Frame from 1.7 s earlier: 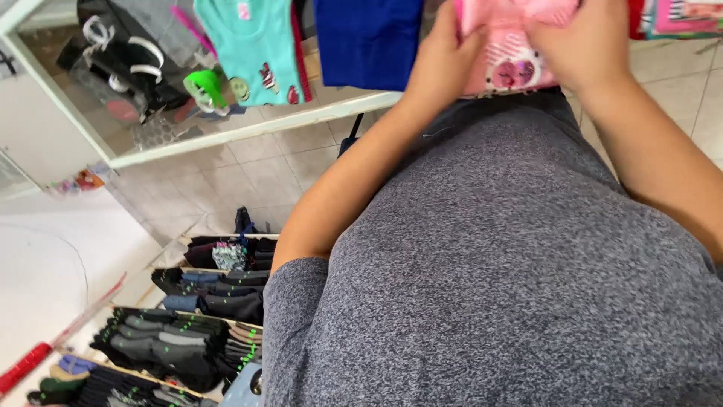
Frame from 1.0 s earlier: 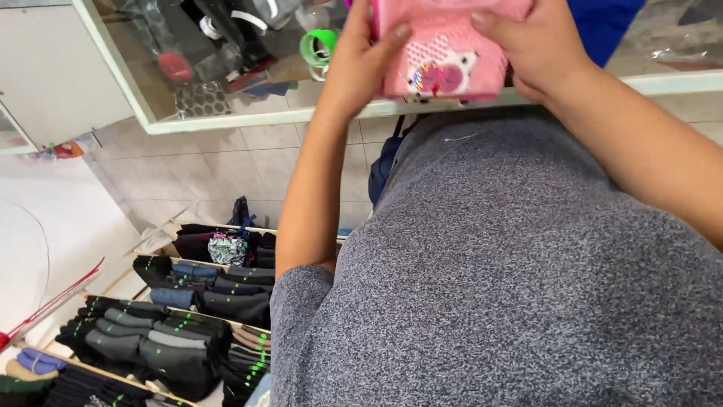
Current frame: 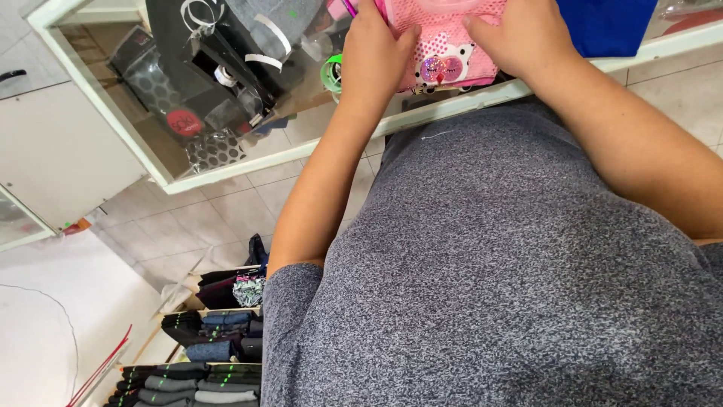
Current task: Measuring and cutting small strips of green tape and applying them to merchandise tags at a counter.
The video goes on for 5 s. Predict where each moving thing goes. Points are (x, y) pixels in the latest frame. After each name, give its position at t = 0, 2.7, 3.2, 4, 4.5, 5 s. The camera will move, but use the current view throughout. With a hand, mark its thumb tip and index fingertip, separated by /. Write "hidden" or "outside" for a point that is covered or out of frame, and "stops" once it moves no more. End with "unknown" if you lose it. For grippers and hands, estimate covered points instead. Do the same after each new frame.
stack of folded pink children's tops: (443, 41) outside stops
left hand: (413, 30)/(379, 10) (448, 112)/(448, 93) (405, 133)/(408, 117) (438, 121)/(442, 100) (532, 96)/(529, 82) (582, 65)/(594, 2)

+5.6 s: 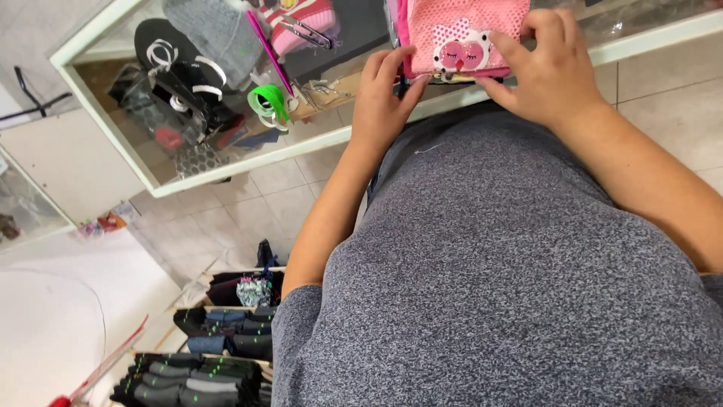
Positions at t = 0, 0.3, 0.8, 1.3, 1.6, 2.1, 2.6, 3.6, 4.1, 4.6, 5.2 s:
stack of folded pink children's tops: (463, 36) (450, 31) (450, 23) (458, 12) (457, 27) (460, 25) (453, 10) outside outside outside outside
turquoise top with patches: hidden hidden (462, 69) (462, 69) (462, 69) hidden hidden (471, 23) (489, 13) (508, 1) (487, 15)
left hand: (425, 80)/(412, 50) (409, 71)/(405, 55) (418, 92)/(396, 49) (410, 82)/(410, 64) (415, 79)/(415, 63) (418, 68)/(419, 67) (423, 77)/(412, 60) (409, 78)/(396, 58) (398, 71)/(398, 65) (403, 65)/(420, 56) (402, 79)/(390, 65)
right hand: (480, 82)/(494, 34) (460, 78)/(472, 44) (478, 46)/(475, 28) (493, 26)/(494, 3) (479, 51)/(480, 30) (492, 7)/(490, 1) (430, 73)/(428, 39) outside (417, 66)/(415, 37) (474, 22)/outside (464, 44)/(453, 9)

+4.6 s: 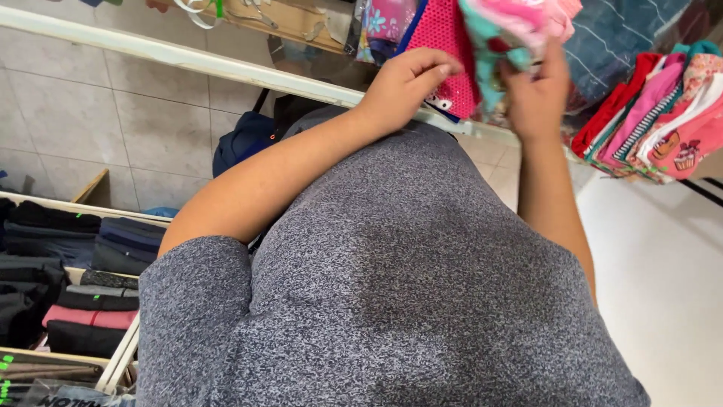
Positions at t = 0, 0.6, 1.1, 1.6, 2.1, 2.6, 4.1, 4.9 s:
stack of folded pink children's tops: (531, 25) (523, 32) (467, 17) (357, 9) stops
turquoise top with patches: (493, 57) (475, 56) hidden hidden hidden hidden hidden hidden
folded royal blue garment: (411, 28) (411, 28) (389, 35) outside stops
roll of green label tape: (203, 8) (203, 8) outside outside outside outside outside outside
left hand: (443, 64)/(456, 66) (411, 70)/(411, 49) (302, 65)/(301, 46) outside outside (139, 15)/outside (128, 4)/outside (134, 27)/outside
right hand: (498, 65)/(512, 32) (481, 77)/(498, 44) (403, 100)/(441, 54) (186, 31)/(204, 10) outside/(180, 2) outside/(182, 3) outside (178, 44)/(187, 22)

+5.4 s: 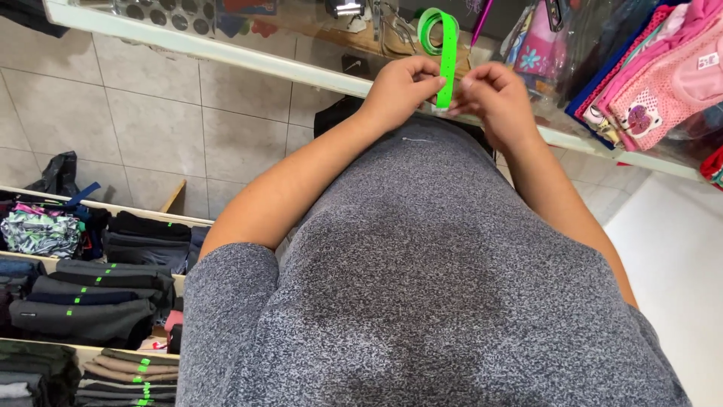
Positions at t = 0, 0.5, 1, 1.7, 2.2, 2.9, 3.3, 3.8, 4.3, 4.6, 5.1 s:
roll of green label tape: (436, 32) (436, 35) (437, 37) (440, 38) (440, 38) (441, 35) (442, 34) (452, 36) (447, 29) (448, 33) (453, 36)
small metal thread snips: (554, 14) (556, 18) (501, 120) (476, 111) (472, 109) (475, 107) hidden hidden hidden (550, 75) (550, 75)
magenta pen: (481, 20) (481, 20) (481, 20) (481, 20) (481, 20) (481, 20) (481, 20) (481, 20) (508, 44) (524, 58) (526, 74)
left hand: (443, 81)/(442, 82) (443, 83)/(439, 81) (451, 81)/(447, 77) (455, 81)/(449, 79) (454, 82)/(446, 81) (454, 80)/(446, 79) (454, 83)/(447, 79) (464, 76)/(460, 72) (463, 70)/(465, 63) (472, 71)/(479, 65) (477, 81)/(483, 73)
right hand: (463, 84)/(468, 82) (552, 17)/outside (508, 120)/(507, 117) (486, 116)/(466, 125) (481, 113)/(465, 128) (485, 107)/(471, 127) (514, 88)/(504, 98) (540, 37)/(567, 39) unknown

